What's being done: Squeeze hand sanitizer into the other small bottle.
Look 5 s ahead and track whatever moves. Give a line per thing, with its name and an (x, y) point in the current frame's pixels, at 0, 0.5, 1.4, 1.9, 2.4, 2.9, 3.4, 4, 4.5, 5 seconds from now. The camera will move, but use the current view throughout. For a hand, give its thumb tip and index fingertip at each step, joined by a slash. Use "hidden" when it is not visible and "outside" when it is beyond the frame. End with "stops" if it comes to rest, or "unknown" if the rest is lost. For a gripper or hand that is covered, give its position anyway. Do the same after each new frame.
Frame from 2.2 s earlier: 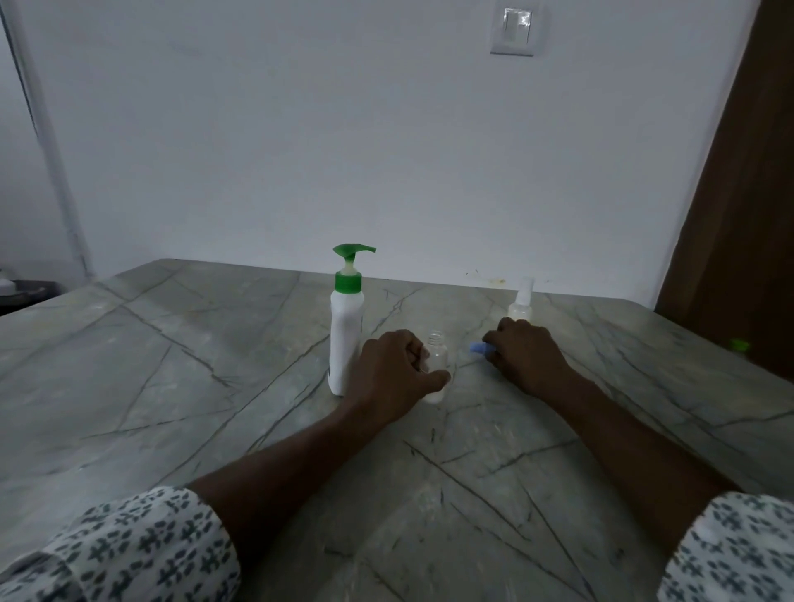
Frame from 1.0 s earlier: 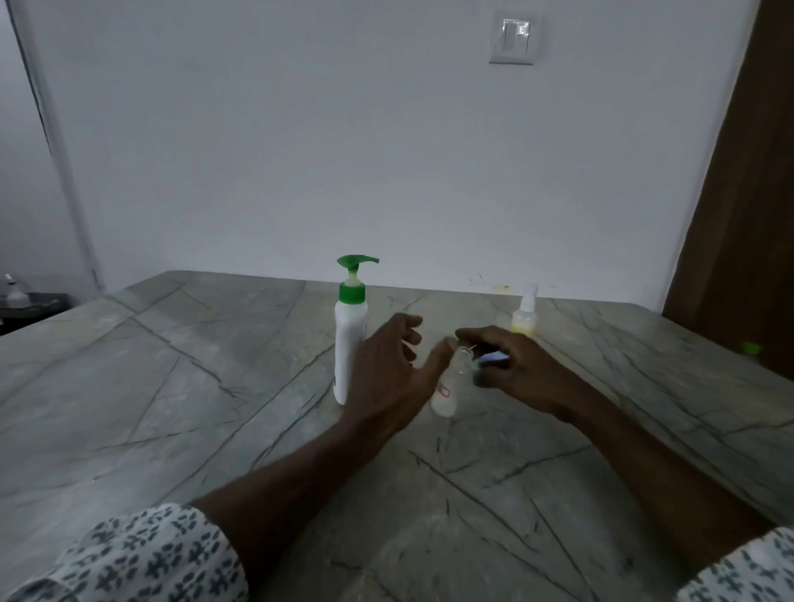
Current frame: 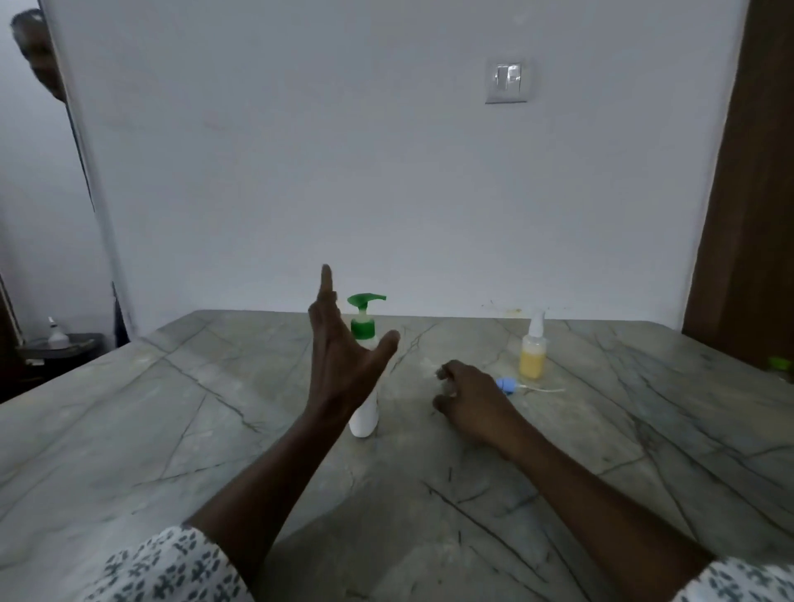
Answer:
white pump bottle with green top: (363, 369) (372, 367) (360, 371) (370, 380) (369, 390) (369, 392) (369, 394) (360, 395) (358, 389) (372, 388)
small clear bottle: (444, 386) (442, 380) (433, 387) (433, 374) (440, 364) (440, 364) (447, 365) (442, 360) (442, 352) (448, 339)
left hand: (398, 335)/(330, 268) (392, 345)/(354, 265) (356, 296)/(381, 325) (379, 285)/(387, 340) (411, 299)/(407, 359) (415, 304)/(417, 359) (410, 311)/(410, 367) (397, 313)/(392, 367) (392, 302)/(395, 362) (397, 295)/(413, 344)
right hand: (432, 394)/(438, 371) (430, 384)/(441, 365) (419, 387)/(424, 367) (418, 374)/(425, 356) (424, 369)/(431, 348) (424, 365)/(429, 343) (432, 373)/(441, 341) (438, 378)/(433, 366) (441, 364)/(437, 356) (452, 351)/(446, 342)

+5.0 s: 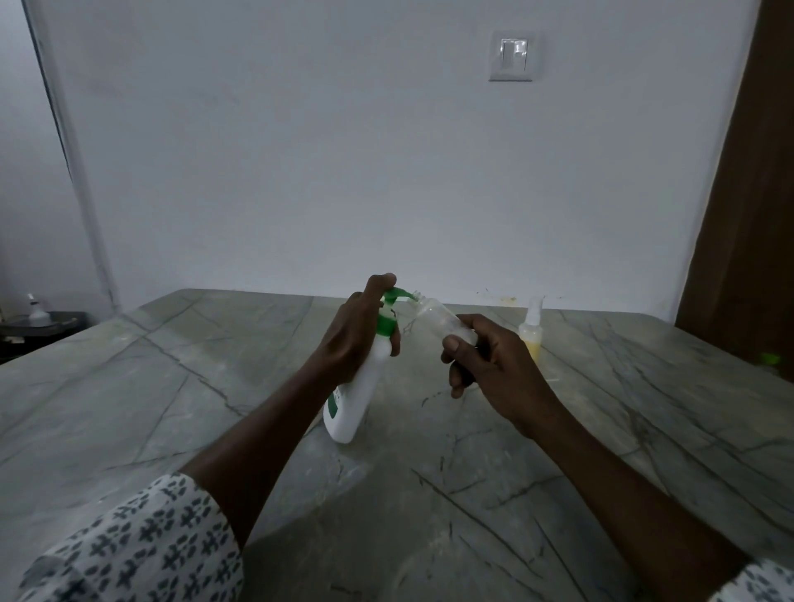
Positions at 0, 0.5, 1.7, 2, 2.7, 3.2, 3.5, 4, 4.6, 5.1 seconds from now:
small clear bottle: (444, 323) (445, 327) (447, 335) stops
left hand: (392, 275)/(408, 327) (394, 274)/(401, 334) (398, 283)/(398, 347) (389, 291)/(394, 347) (385, 295)/(392, 345) (382, 294)/(390, 343) (393, 280)/(395, 346) (386, 281)/(394, 342) (393, 277)/(393, 342) (386, 293)/(392, 341)
right hand: (449, 336)/(443, 327) (445, 344)/(445, 348) (447, 352)/(449, 354) (446, 351)/(446, 350) (444, 356)/(444, 351) (444, 356)/(444, 348) (446, 352)/(447, 346) (441, 357)/(443, 347) (438, 362)/(441, 343) (438, 363)/(442, 344)

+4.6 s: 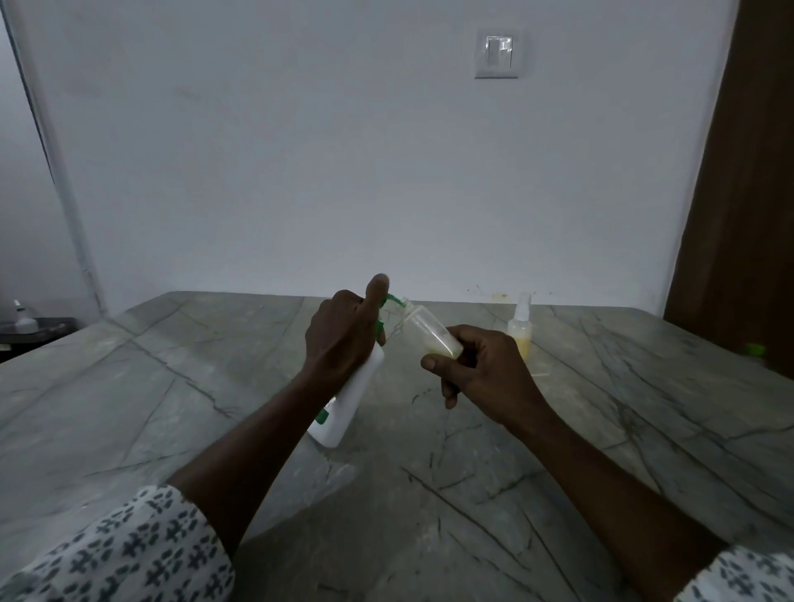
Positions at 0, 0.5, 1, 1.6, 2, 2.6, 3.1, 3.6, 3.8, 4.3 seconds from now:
left hand: (379, 274)/(382, 339) (373, 290)/(380, 338) (372, 294)/(378, 334) (370, 296)/(376, 332) (379, 279)/(382, 339) (380, 277)/(383, 339) (386, 273)/(383, 341) (374, 290)/(379, 334) (388, 270)/(382, 340) (376, 281)/(381, 335)

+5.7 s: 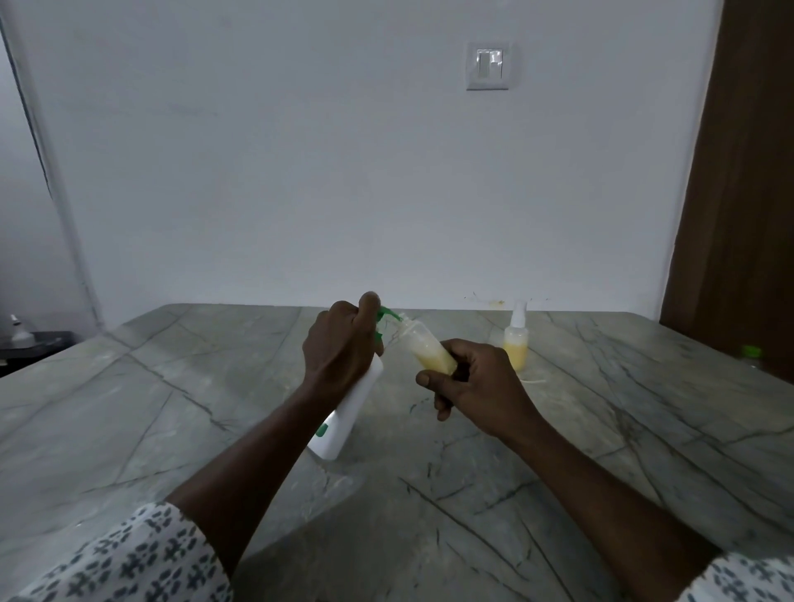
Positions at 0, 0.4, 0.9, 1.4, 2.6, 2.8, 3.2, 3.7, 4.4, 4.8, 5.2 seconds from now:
left hand: (367, 295)/(379, 345) (373, 294)/(379, 348) (378, 278)/(381, 350) (367, 304)/(375, 339) (383, 287)/(383, 350) (367, 302)/(375, 343) (374, 288)/(375, 343) (378, 280)/(384, 347) (364, 305)/(379, 343) (380, 284)/(383, 348) (368, 306)/(379, 343)

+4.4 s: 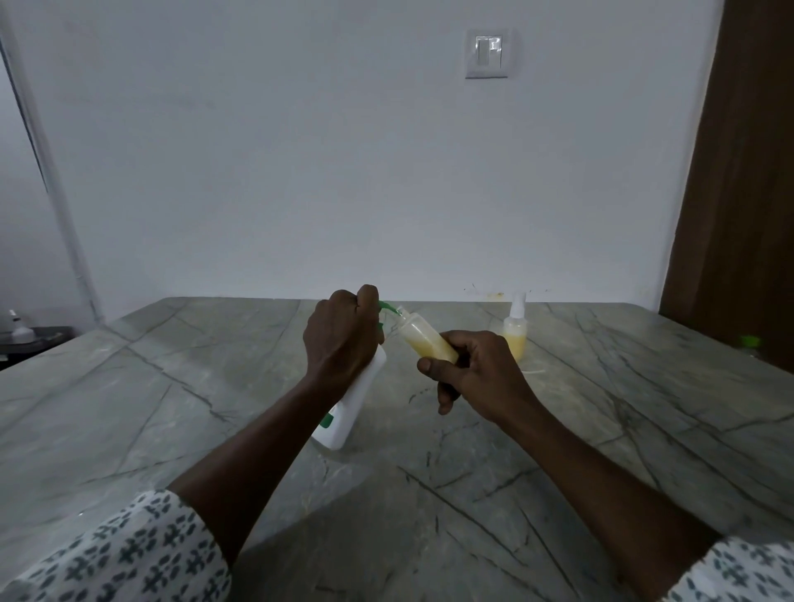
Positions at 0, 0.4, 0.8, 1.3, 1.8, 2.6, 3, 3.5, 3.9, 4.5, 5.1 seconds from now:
left hand: (362, 295)/(378, 333) (379, 274)/(382, 338) (366, 296)/(377, 333) (379, 282)/(384, 338) (363, 290)/(382, 333) (380, 286)/(387, 338) (373, 282)/(385, 334) (376, 292)/(384, 336) (377, 275)/(386, 338) (364, 292)/(382, 329) (377, 273)/(387, 336)
right hand: (421, 361)/(424, 345) (423, 359)/(428, 342) (421, 363)/(426, 346) (423, 359)/(428, 344) (421, 361)/(424, 347) (423, 361)/(426, 351) (422, 359)/(425, 348) (422, 361)/(425, 348) (423, 359)/(426, 345) (420, 361)/(423, 345) (405, 359)/(401, 360)

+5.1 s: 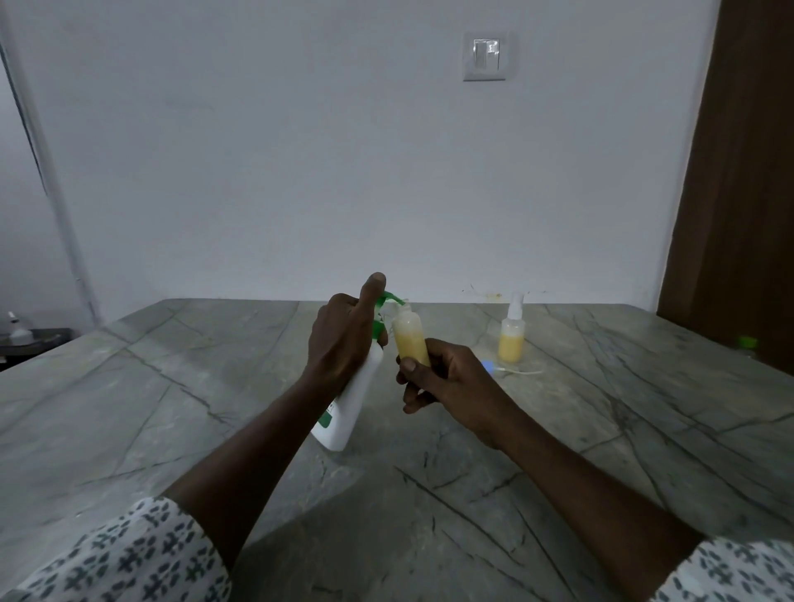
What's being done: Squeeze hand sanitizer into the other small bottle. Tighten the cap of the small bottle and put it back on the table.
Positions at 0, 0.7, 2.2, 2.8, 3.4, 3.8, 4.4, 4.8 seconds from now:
white pump bottle with green top: (355, 379) (348, 380) (350, 366) (343, 356) (338, 350) stops
small clear bottle: (411, 339) (424, 334) (410, 349) (426, 358) (423, 376) (425, 380) (424, 370) (422, 372)
blue spray cap with dip tube: (493, 367) (493, 367) (493, 367) (493, 367) (493, 367) (493, 367) (483, 275) (447, 279)
left hand: (374, 274)/(384, 338) (375, 277)/(377, 338) (373, 346)/(382, 311) (360, 387)/(356, 329) (290, 276)/(294, 269) (415, 349)/(413, 348) (448, 382)/(413, 342) (433, 371)/(415, 350)
right hand: (402, 361)/(398, 361) (414, 355)/(421, 348) (405, 370)/(404, 356) (414, 378)/(424, 369) (413, 401)/(422, 377) (506, 336)/(496, 328) (483, 281)/(477, 272) (451, 286)/(449, 269)

